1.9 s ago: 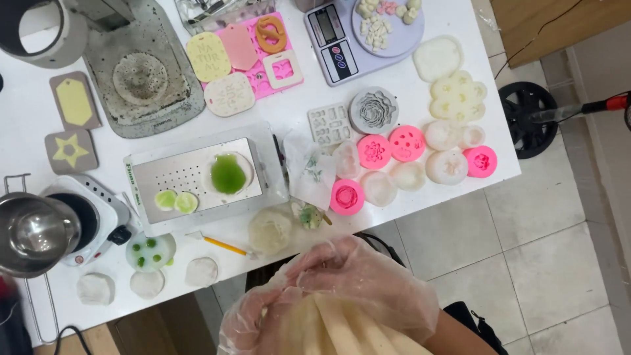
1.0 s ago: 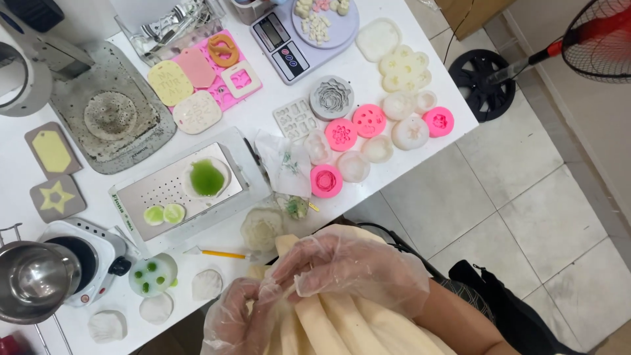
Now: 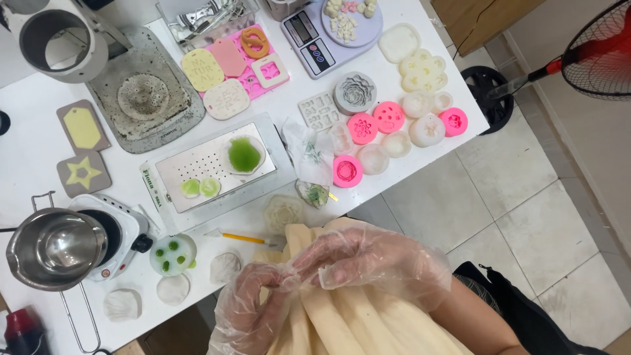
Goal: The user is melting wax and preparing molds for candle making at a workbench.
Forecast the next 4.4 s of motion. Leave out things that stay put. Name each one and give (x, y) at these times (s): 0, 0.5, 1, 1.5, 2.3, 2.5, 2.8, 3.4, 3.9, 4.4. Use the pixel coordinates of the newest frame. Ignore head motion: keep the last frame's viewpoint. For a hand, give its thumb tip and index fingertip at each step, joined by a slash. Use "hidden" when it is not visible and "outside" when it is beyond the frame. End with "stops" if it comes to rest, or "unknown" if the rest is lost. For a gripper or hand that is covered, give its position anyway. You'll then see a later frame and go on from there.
pink hexagonal wax tag: (228, 57) (228, 57) (228, 57) (228, 57) (228, 57) (228, 57) (228, 57) (228, 57) (227, 63) (207, 44)
left hand: (289, 284)/(278, 280) (277, 295)/(247, 264) (269, 288)/(261, 280) (315, 292)/(300, 249) (418, 220)/(407, 214) (396, 213)/(393, 202) (256, 238)/(255, 244) (234, 315)/(243, 320) stops
right hand: (332, 283)/(299, 269) (341, 286)/(297, 260) (339, 259)/(310, 222) (313, 249)/(309, 179) (412, 103)/(433, 41) (400, 90)/(426, 28) (318, 56)/(333, 28) (235, 67)/(222, 41) (242, 83)/(220, 49) (229, 49)/(209, 35)

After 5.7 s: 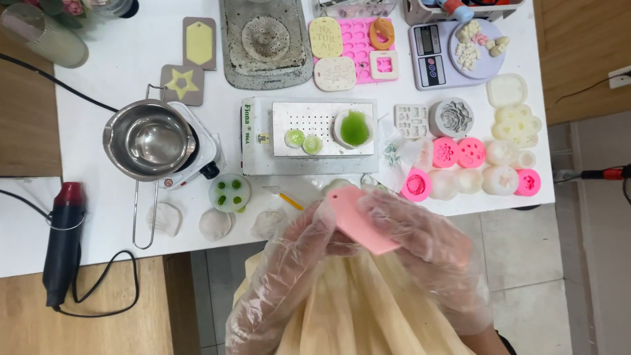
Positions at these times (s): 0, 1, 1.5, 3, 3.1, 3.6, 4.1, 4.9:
pink hexagonal wax tag: (361, 220) (337, 210) (337, 225) (96, 167) (114, 148) (123, 129) (145, 129) (108, 154)
left hand: (320, 213)/(350, 200) (284, 200)/(316, 205) (316, 211)/(324, 184) (82, 144)/(71, 160) (95, 131)/(84, 143) (103, 121)/(103, 142) (130, 119)/(113, 134) (68, 147)/(73, 169)
right hand: (383, 233)/(380, 213) (380, 211)/(377, 209) (374, 234)/(367, 222) (348, 222)/(344, 218) (349, 225)/(345, 220) (357, 236)/(353, 231) (356, 236)/(353, 228) (376, 245)/(379, 218)

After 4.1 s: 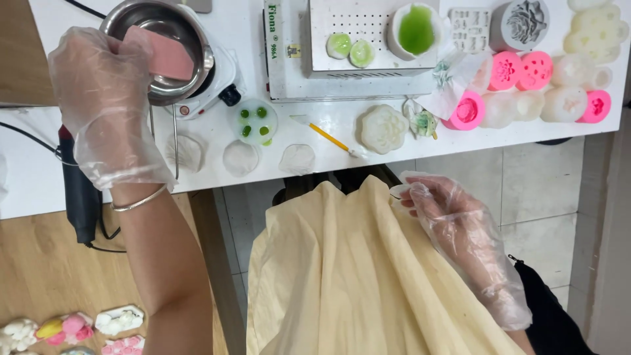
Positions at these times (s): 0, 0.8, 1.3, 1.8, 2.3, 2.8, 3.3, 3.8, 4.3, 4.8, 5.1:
pink hexagonal wax tag: (160, 53) (124, 88) (137, 103) (151, 84) (196, 74) outside outside outside stops
left hand: (137, 39)/(118, 61) (68, 77)/(80, 108) (93, 85)/(98, 130) (111, 68)/(115, 121) (165, 109)/(161, 129) (388, 112)/(370, 99) (255, 241)/(251, 226) (277, 259)/(270, 246) (277, 273)/(274, 261) (225, 189)/(228, 188) (129, 185)/(140, 180)
right hand: (416, 191)/(408, 181) (453, 206)/(456, 174) unknown

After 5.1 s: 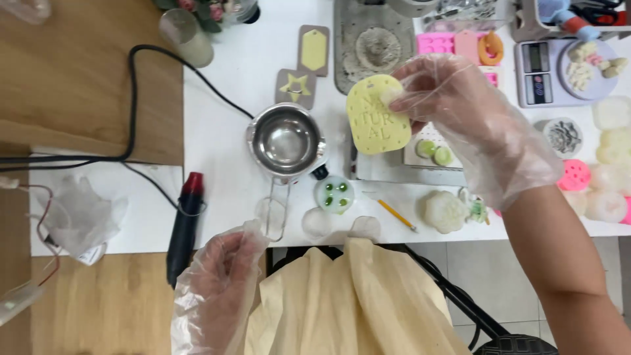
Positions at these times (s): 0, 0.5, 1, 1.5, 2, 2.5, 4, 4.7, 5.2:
yellow wax tablet lettered NATURAL: (379, 114) (279, 143) (286, 153) stops
grey rectangular tag mold: (314, 50) (314, 50) (314, 50) (307, 62) (302, 35) (294, 167) (299, 226) (309, 194) (313, 139)
yellow hexagonal wax tag: (314, 50) (314, 50) (314, 50) (306, 62) (301, 35) (293, 168) (302, 225) (311, 192) (314, 139)
left hand: (257, 244)/(254, 239) (234, 251)/(228, 241) (230, 242)/(229, 233) (232, 266)/(225, 261) (225, 236)/(219, 223) (257, 180)/(263, 168) (253, 234)/(262, 223) (269, 189)/(280, 186) (290, 123)/(296, 114)
right hand: (395, 102)/(391, 79) (284, 136)/(284, 123) (320, 52)/(321, 46) (320, 56)/(307, 24) (307, 18)/(308, 16) (310, 155)/(311, 139) (355, 214)/(346, 199) (355, 192)/(326, 183) (345, 156)/(334, 145)

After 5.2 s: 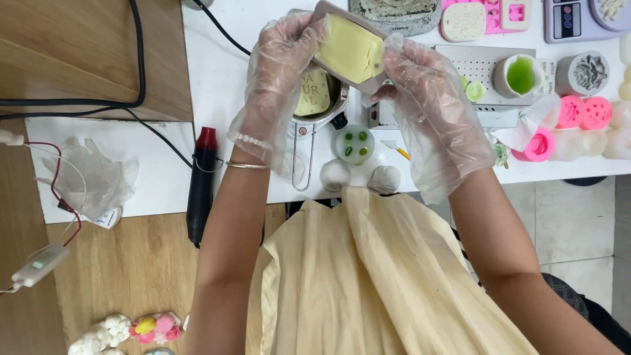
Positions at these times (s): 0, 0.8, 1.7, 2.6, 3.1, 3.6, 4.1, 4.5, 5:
grey rectangular tag mold: (350, 47) (341, 54) (323, 49) (342, 38) outside outside outside stops
yellow hexagonal wax tag: (350, 48) (334, 58) (320, 69) (312, 60) (315, 97) stops
grey star mold: (309, 28) (309, 28) (309, 28) (309, 28) (309, 28) (309, 28) (300, 36) outside (328, 36)
yellow wax star: (309, 27) (309, 27) (309, 27) (309, 27) (309, 27) (309, 27) (300, 33) outside (327, 30)
left hand: (325, 29)/(329, 22) (336, 19)/(333, 14) (319, 37)/(315, 2) (319, 65)/(302, 18) (309, 66)/(303, 26) (243, 173)/(237, 161) (246, 177)/(241, 169) (247, 156)/(241, 146) (298, 18)/(300, 19)
right hand: (391, 54)/(375, 50) (352, 67)/(343, 63) (341, 82)/(331, 71) (364, 37)/(355, 31) outside outside (303, 27)/(309, 22) outside (347, 28)/(342, 24)

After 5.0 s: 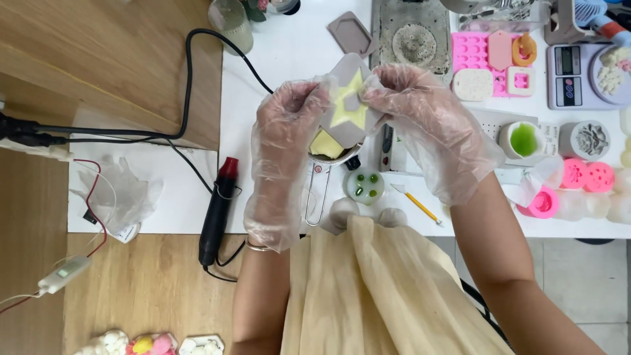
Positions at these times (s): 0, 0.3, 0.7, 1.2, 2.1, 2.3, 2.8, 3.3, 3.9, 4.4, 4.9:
grey star mold: (348, 102) (342, 118) (335, 119) (337, 120) (315, 135) (306, 131) (300, 134) (310, 131) (296, 60) (314, 77) (314, 77)
yellow wax star: (349, 102) (342, 116) (335, 115) (337, 112) (333, 124) stops
small yellow wax fragment: hidden hidden hidden hidden hidden (316, 128) (316, 132) (347, 114) hidden hidden hidden
left hand: (324, 89)/(325, 86) (313, 105)/(321, 107) (305, 106)/(313, 108) (309, 103)/(332, 99) (293, 123)/(292, 134) (285, 119)/(281, 138) (274, 122)/(277, 131) (278, 119)/(279, 127) (288, 37)/(278, 41) (240, 81)/(246, 73) (224, 245)/(191, 246)
right hand: (366, 98)/(362, 94) (371, 105)/(364, 98) (367, 103)/(356, 102) (361, 100)/(350, 107) (330, 127)/(324, 117) (339, 118)/(339, 105) (313, 148)/(317, 120) (340, 117)/(339, 121) (404, 142)/(407, 124) (404, 217)/(404, 200) (311, 243)/(311, 230)

